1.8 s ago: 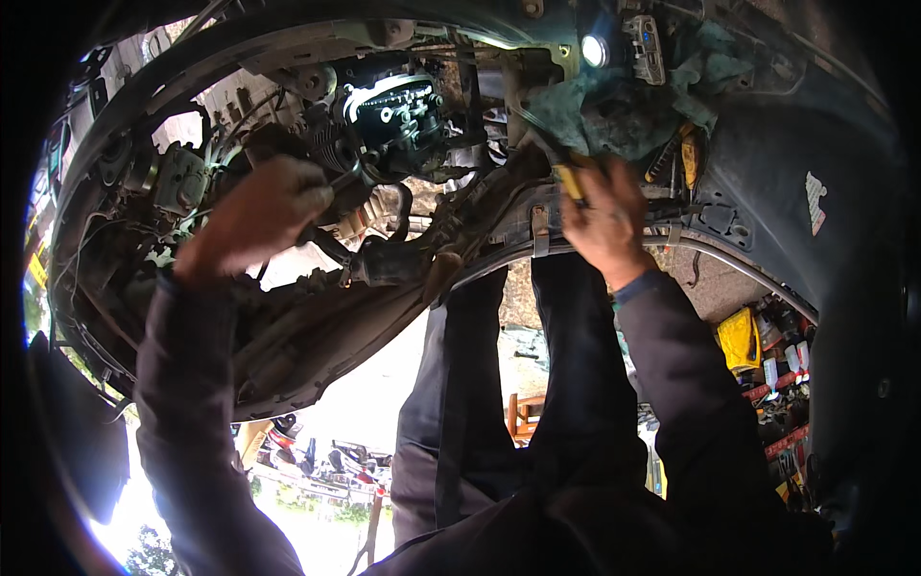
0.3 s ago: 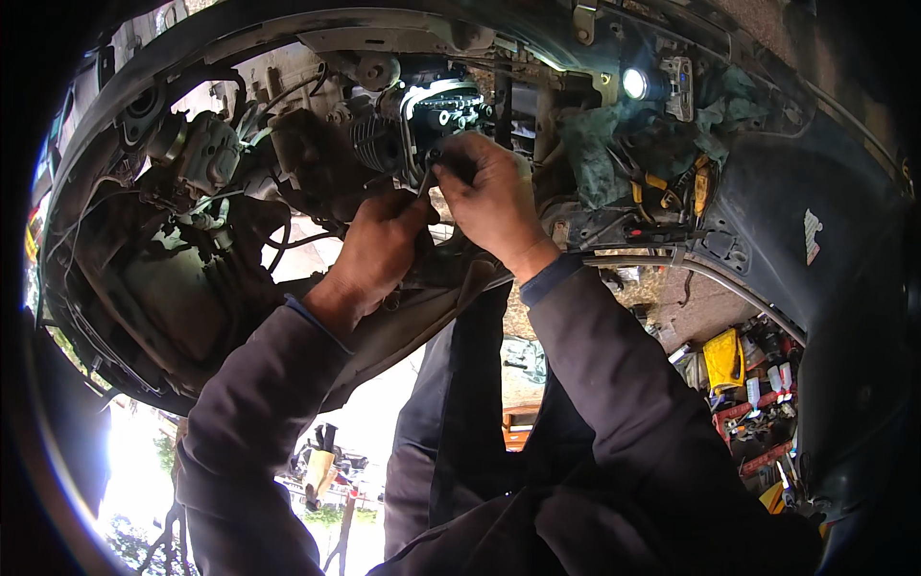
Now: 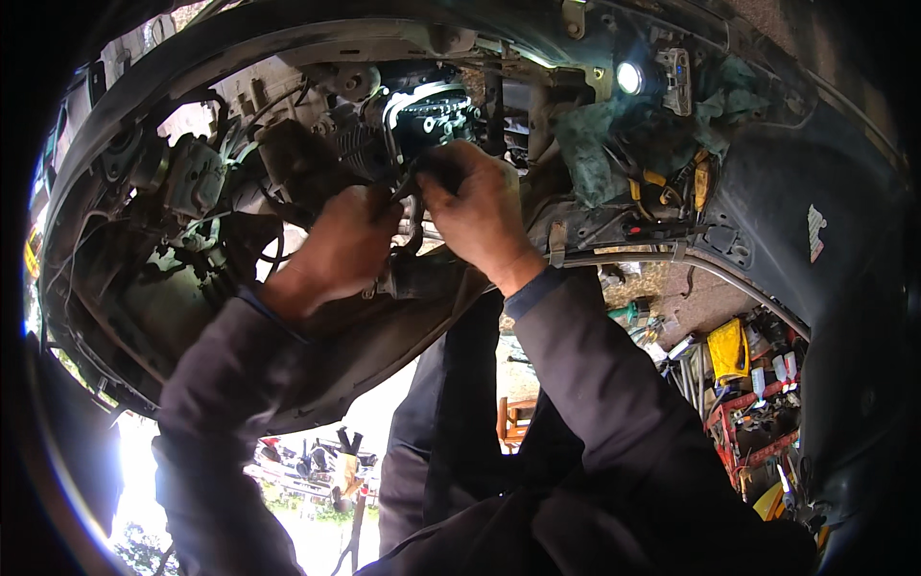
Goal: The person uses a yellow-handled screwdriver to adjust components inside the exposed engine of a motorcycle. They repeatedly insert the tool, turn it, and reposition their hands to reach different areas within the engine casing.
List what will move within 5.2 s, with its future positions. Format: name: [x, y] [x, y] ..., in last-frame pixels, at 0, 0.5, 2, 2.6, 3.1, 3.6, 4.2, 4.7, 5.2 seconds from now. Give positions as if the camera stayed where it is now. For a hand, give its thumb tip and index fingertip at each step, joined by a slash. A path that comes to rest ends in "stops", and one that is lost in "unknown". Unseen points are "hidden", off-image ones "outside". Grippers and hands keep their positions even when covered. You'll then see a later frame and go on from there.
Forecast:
metal wrench: [403, 187] [391, 194] hidden [145, 421] hidden hidden [139, 393] [155, 405] [142, 420]
left hand: [399, 210]/[389, 225] [373, 208]/[362, 220] [188, 395]/[166, 397] [173, 415]/[150, 392] unknown
right hand: [425, 173]/[427, 161] [436, 183]/[441, 151] [440, 140]/[445, 132] [466, 166]/[468, 153] [643, 172]/[659, 158] [639, 180]/[644, 151] [647, 438]/[712, 435] unknown

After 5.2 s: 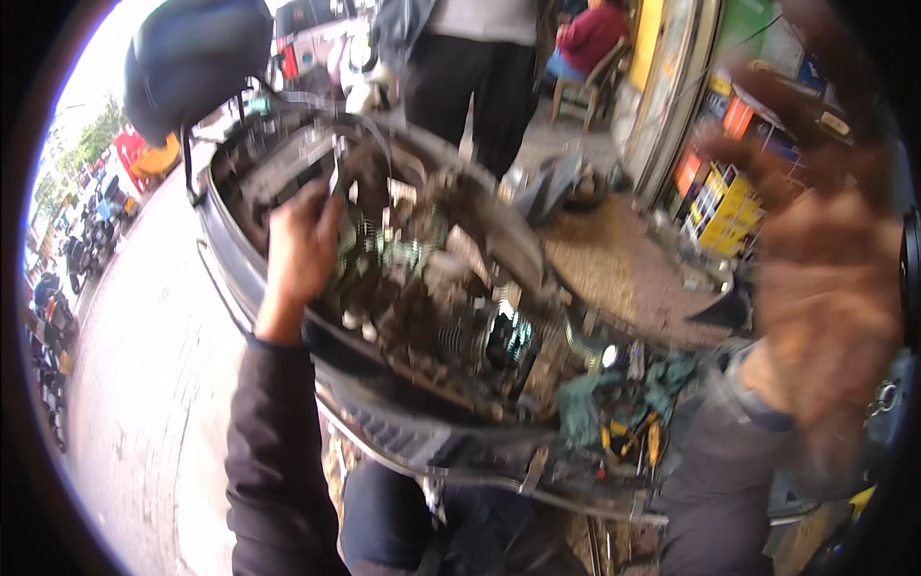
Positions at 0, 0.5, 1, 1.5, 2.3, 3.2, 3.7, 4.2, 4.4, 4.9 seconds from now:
metal wrench: [338, 170] [334, 190] [334, 184] [334, 178] [340, 183] [337, 184] [345, 187] [346, 186] [339, 183] [330, 203]
left hand: [334, 203]/[335, 195] [334, 204]/[330, 220] [334, 201]/[329, 215] [336, 195]/[334, 206] [347, 198]/[356, 201] [349, 207]/[346, 204] [353, 207]/[342, 217] [354, 210]/[347, 215] [350, 206]/[344, 203] [338, 205]/[334, 218]
right hand: [870, 199]/[836, 58] [518, 416]/[524, 405] [518, 431]/[532, 414] [523, 442]/[532, 425] [388, 280]/[404, 248] [504, 336]/[511, 318] [510, 329]/[514, 317] [535, 345]/[534, 339] [527, 348]/[525, 341] [508, 327]/[506, 315]

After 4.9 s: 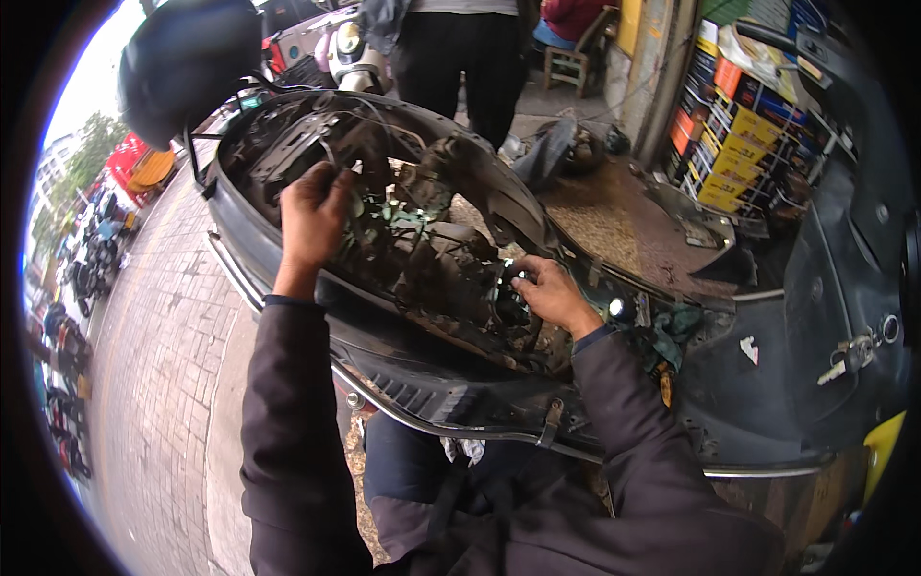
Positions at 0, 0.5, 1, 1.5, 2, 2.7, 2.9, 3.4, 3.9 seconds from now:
right hand: [515, 281]/[512, 270] [540, 283]/[544, 272] [529, 323]/[528, 311] [530, 322]/[528, 308] [529, 322]/[529, 304] [519, 297]/[532, 292] [511, 294]/[522, 285] [505, 289]/[511, 283] [454, 238]/[457, 233]

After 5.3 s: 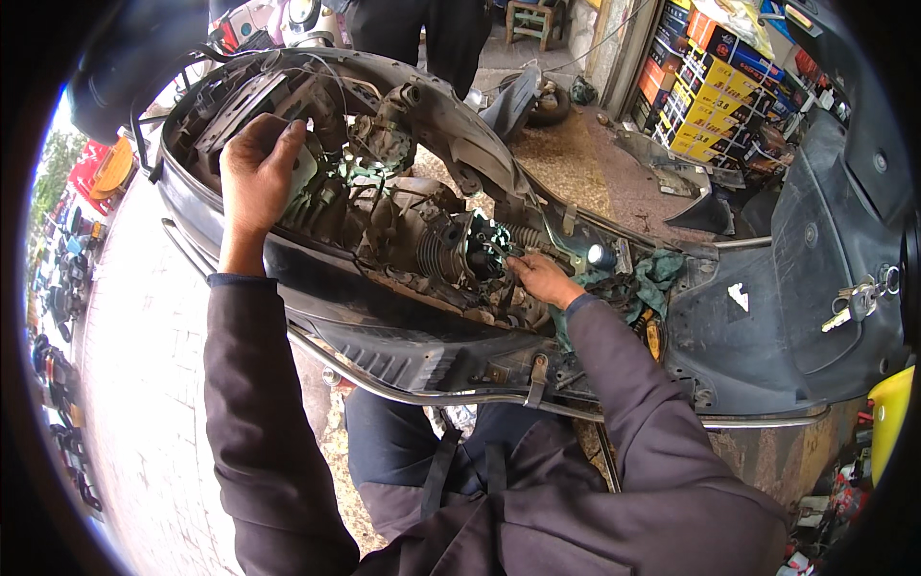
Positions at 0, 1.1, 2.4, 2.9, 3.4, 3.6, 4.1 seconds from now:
right hand: [507, 259]/[516, 274] [505, 263]/[511, 286] [503, 259]/[512, 279] [473, 245]/[486, 238] [473, 243]/[482, 239] [479, 243]/[487, 236] [485, 237]/[491, 228]

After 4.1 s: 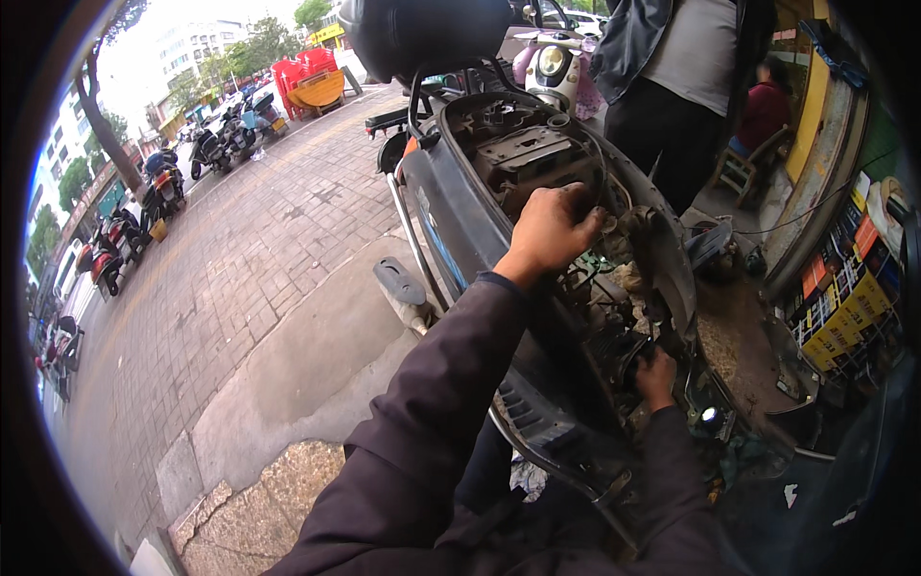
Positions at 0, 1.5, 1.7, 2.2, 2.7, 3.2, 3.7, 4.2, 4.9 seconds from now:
metal wrench: hidden [645, 393] [648, 390] [656, 383] [649, 317] [574, 249] [585, 258] hidden hidden
left hand: [597, 215]/[583, 208] [584, 205]/[576, 207] [583, 205]/[573, 209] [590, 210]/[575, 209] [605, 219]/[577, 223] [581, 194]/[570, 204] [595, 201]/[588, 195] stops
right hand: [639, 358]/[647, 353] [636, 403]/[646, 405] [642, 405]/[651, 403] [655, 393]/[664, 393] [642, 337]/[645, 349] [630, 325]/[638, 322] [642, 357]/[646, 349] stops

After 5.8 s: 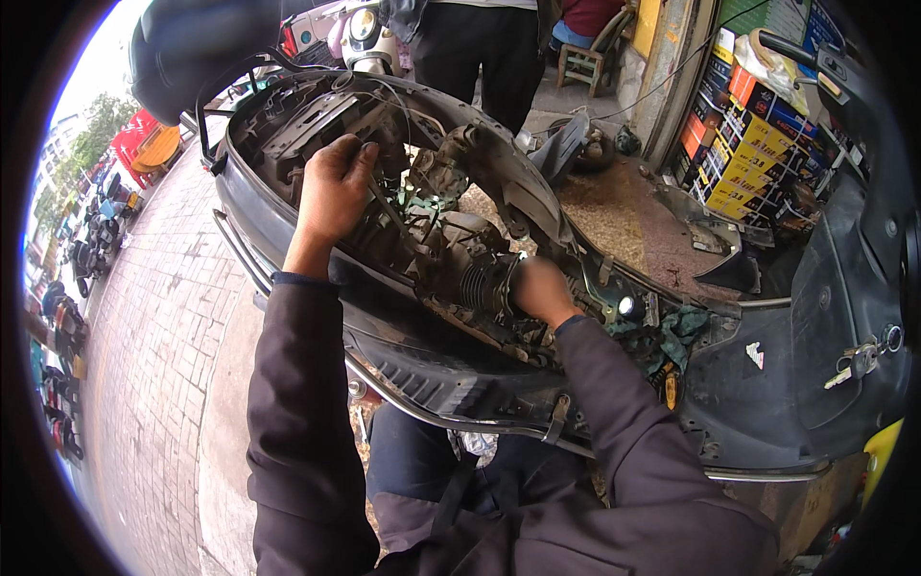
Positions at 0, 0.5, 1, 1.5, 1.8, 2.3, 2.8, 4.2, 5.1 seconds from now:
metal wrench: [389, 210] [391, 216] [386, 216] [389, 217] [392, 221] [391, 213] [391, 214] [376, 214] [366, 192]
left hand: [374, 149]/[364, 159] [374, 149]/[366, 161] [368, 149]/[364, 165] [371, 153]/[363, 170] [373, 155]/[362, 171] [374, 156]/[360, 173] [373, 154]/[361, 170] [348, 148]/[349, 156] [338, 142]/[352, 142]
right hand: [522, 278]/[525, 276] [524, 279]/[530, 274] [540, 311]/[541, 302] [537, 314]/[538, 299] [537, 316]/[540, 302] [530, 292]/[536, 285] [517, 281]/[522, 275] [623, 398]/[634, 381] [633, 396]/[643, 397]

